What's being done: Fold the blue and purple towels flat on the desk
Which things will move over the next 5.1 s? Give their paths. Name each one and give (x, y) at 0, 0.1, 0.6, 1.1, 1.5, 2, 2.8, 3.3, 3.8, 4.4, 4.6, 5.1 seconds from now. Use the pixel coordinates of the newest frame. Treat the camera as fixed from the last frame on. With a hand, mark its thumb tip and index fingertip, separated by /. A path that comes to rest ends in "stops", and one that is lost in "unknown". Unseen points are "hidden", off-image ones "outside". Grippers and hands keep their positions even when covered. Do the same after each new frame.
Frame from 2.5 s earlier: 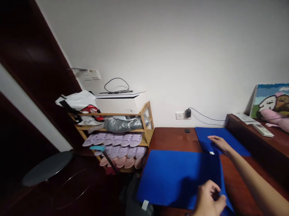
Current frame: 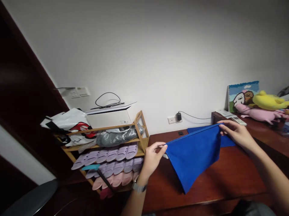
blue towel with white tag: (193, 155) (199, 152) (194, 157) (178, 168) (180, 172) stops
left hand: (167, 145)/(166, 145) (175, 147)/(174, 148) (175, 164)/(176, 169) (159, 184)/(160, 188) (176, 186)/(175, 173) (186, 161)/(185, 154) (165, 158)/(161, 152) (191, 157)/(189, 151) (165, 158)/(162, 152) (170, 157)/(169, 150) (189, 157)/(187, 150) (163, 160)/(161, 154)
right hand: (219, 125)/(217, 123) (226, 122)/(224, 119) (185, 123)/(183, 122) (192, 172)/(190, 164) (200, 181)/(198, 169) (190, 153)/(190, 147) (191, 156)/(193, 149) (192, 157)/(191, 151) (191, 156)/(192, 150) stops

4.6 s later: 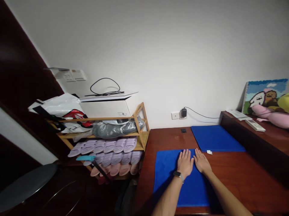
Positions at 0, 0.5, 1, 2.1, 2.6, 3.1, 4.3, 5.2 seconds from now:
left hand: (192, 159)/(189, 151) (162, 159)/(161, 151) (176, 159)/(173, 152) (198, 177)/(196, 166) (165, 184)/(162, 171) (182, 186)/(180, 172) (163, 184)/(161, 171) (159, 164)/(157, 157)
right hand: (194, 157)/(196, 150) (194, 156)/(195, 150) (198, 166)/(198, 158) (203, 179)/(202, 169) (202, 177)/(202, 167) (204, 189)/(205, 176) (197, 166)/(198, 158) (197, 166)/(198, 158)

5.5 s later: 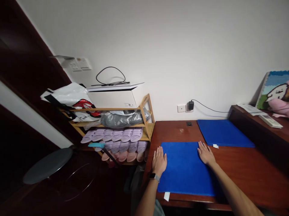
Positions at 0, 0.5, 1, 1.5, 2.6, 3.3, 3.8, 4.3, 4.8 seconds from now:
left hand: (164, 154)/(162, 147) (196, 150)/(193, 143) (165, 148)/(162, 142) (172, 148)/(170, 141) (165, 153)/(164, 146) (169, 157)/(166, 150) (186, 165)/(184, 154) (167, 168)/(163, 158) (177, 166)/(175, 154)
right hand: (198, 149)/(199, 142) (198, 149)/(199, 142) (198, 148)/(199, 142) (199, 153)/(200, 146) (201, 160)/(202, 152) (201, 161)/(203, 153) (202, 161)/(203, 153) (201, 160)/(202, 152) (198, 151)/(199, 145)

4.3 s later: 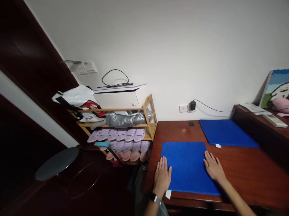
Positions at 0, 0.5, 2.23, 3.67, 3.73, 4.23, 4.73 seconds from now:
blue towel with white tag: (188, 166) (188, 166) (189, 174) (224, 125) (223, 127) (223, 131) (222, 163)
blue towel with white tag: (227, 133) (227, 133) (227, 133) (227, 133) (227, 133) (234, 141) (243, 191)
left hand: (169, 167)/(166, 157) (180, 164)/(177, 153) (160, 194)/(166, 195) (208, 131)/(210, 132) (207, 134)/(210, 135) (212, 146)/(213, 146) (216, 195)/(211, 187)
right hand: (204, 159)/(204, 152) (200, 151)/(202, 144) (239, 213)/(224, 198) (253, 132)/(248, 131) (251, 137)/(246, 136) (250, 146)/(247, 145) (266, 181)/(267, 179)

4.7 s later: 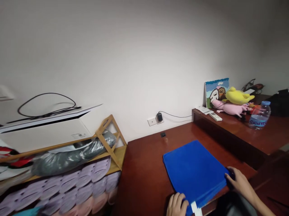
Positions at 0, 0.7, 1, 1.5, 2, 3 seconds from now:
blue towel with white tag: (194, 170) (196, 180) (196, 180) (195, 176) (192, 172) (193, 173)
blue towel with white tag: (209, 196) outside outside (211, 209) (205, 196) (202, 194)
left hand: (194, 211)/(188, 205) outside (181, 214)/(183, 208) (180, 209)/(181, 203) (176, 197)/(175, 192) (173, 190)/(175, 190)
right hand: (225, 173)/(226, 169) (228, 180)/(230, 178) (232, 180)/(225, 176) (232, 186)/(229, 183) (225, 176)/(225, 176) (221, 173)/(222, 177)

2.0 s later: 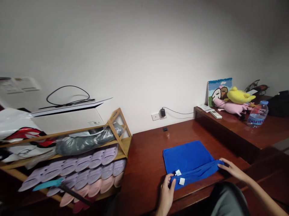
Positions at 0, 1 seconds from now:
left hand: (174, 179)/(174, 176) (172, 173)/(174, 175)

